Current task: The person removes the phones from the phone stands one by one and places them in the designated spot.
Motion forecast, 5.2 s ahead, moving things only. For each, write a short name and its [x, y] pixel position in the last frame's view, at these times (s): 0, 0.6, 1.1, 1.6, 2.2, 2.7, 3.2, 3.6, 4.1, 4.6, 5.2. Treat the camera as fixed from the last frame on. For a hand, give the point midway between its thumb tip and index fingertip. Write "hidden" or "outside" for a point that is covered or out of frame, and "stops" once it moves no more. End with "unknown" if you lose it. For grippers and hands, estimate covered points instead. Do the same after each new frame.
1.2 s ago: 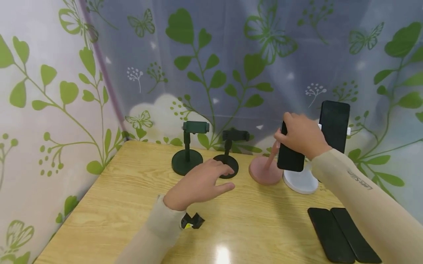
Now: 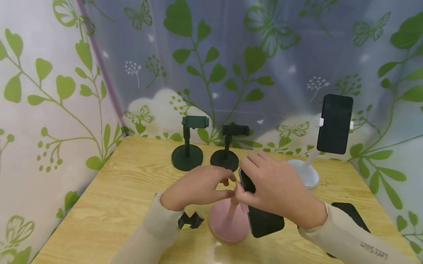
pink phone stand: [231, 214] [232, 213] [231, 218] [231, 223] [232, 221] [229, 218] [230, 217] [232, 214] [235, 211] [234, 213] [232, 210]
black phone with silver edge: [262, 205] [262, 200] [261, 201] [261, 201] [259, 201] [254, 196] [254, 199] [254, 196] [256, 189] [256, 185] [257, 184]
left hand: [234, 186] [229, 180] [235, 203] [240, 208] [236, 203] [233, 198] [234, 217] [236, 214] [238, 210] [237, 197] [238, 195]
right hand: [244, 176] [269, 160] [272, 172] [270, 188] [271, 191] [262, 201] [261, 220] [263, 216] [264, 209] [265, 210] [262, 206]

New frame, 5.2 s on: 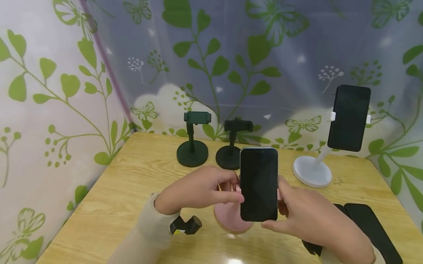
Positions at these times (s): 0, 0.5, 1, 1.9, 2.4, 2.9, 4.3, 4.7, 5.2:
black phone with silver edge: [259, 184] [259, 185] [259, 185] [262, 191] stops
right hand: [264, 207] [267, 207] [251, 151] [244, 161] [244, 161] [244, 159] [248, 162] stops

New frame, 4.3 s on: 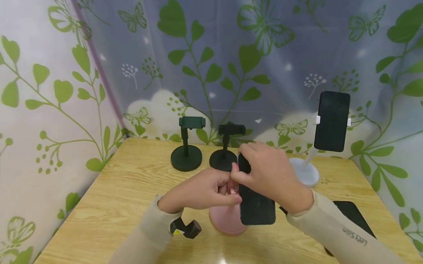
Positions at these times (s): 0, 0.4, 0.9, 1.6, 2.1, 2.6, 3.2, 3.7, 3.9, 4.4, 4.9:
black phone with silver edge: [256, 191] [257, 191] [256, 193] [257, 195] [257, 197] [257, 200] [257, 200] [283, 209] [297, 211] [336, 220] [381, 217]
right hand: [241, 163] [243, 163] [241, 164] [245, 167] [244, 166] [244, 168] [251, 176] [282, 187] [297, 189] [335, 198] [375, 193]

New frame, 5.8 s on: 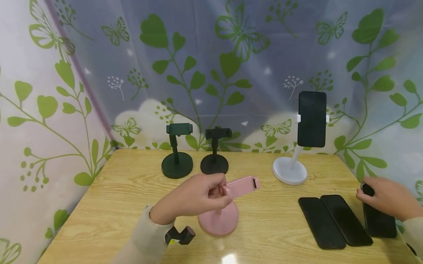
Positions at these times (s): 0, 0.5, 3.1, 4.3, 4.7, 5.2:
pink phone stand: [221, 210] [221, 209] [220, 210] [220, 209] [227, 208] [249, 196]
black phone with silver edge: [378, 213] [372, 213] [367, 222] stops
left hand: [225, 193] [225, 194] [225, 194] [228, 191] [239, 190] [240, 162]
right hand: [353, 189] [343, 187] [329, 184] [273, 176] [281, 173] [295, 168]

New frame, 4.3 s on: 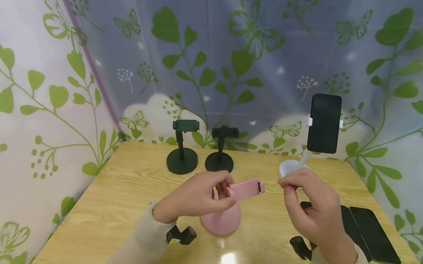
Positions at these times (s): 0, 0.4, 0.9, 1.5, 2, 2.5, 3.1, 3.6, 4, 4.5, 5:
pink phone stand: [223, 210] [230, 209] [253, 198] [254, 164] [257, 161] stops
left hand: [233, 192] [244, 192] [247, 163] [253, 140] [257, 138] [247, 152] [218, 166] [218, 168] [219, 170] [220, 174] [219, 176]
right hand: [281, 182] [290, 178] [305, 175] [313, 173] [300, 172] [288, 169] [276, 166] [275, 165] [276, 162] [324, 138] [335, 124]

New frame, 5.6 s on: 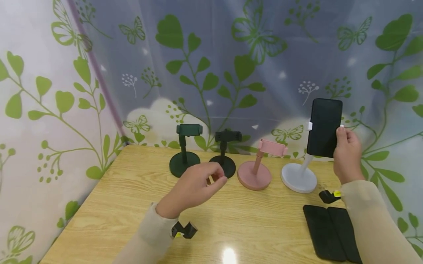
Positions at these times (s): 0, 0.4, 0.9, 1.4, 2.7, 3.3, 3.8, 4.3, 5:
white phone stand: [305, 165] [304, 169] [317, 168] [320, 186] [237, 233] [237, 226] [237, 225] [237, 223] [234, 223]
large black phone: [325, 128] [323, 131] [334, 124] [341, 133] [242, 188] [244, 182] [246, 179] [246, 178] [242, 179]
left hand: [224, 179] [226, 180] [227, 182] [227, 182] [218, 192] [220, 188] [222, 185] stops
right hand: [332, 128] [328, 134] [341, 131] [350, 142] [257, 182] [258, 176] [259, 173] [261, 166] [255, 170]

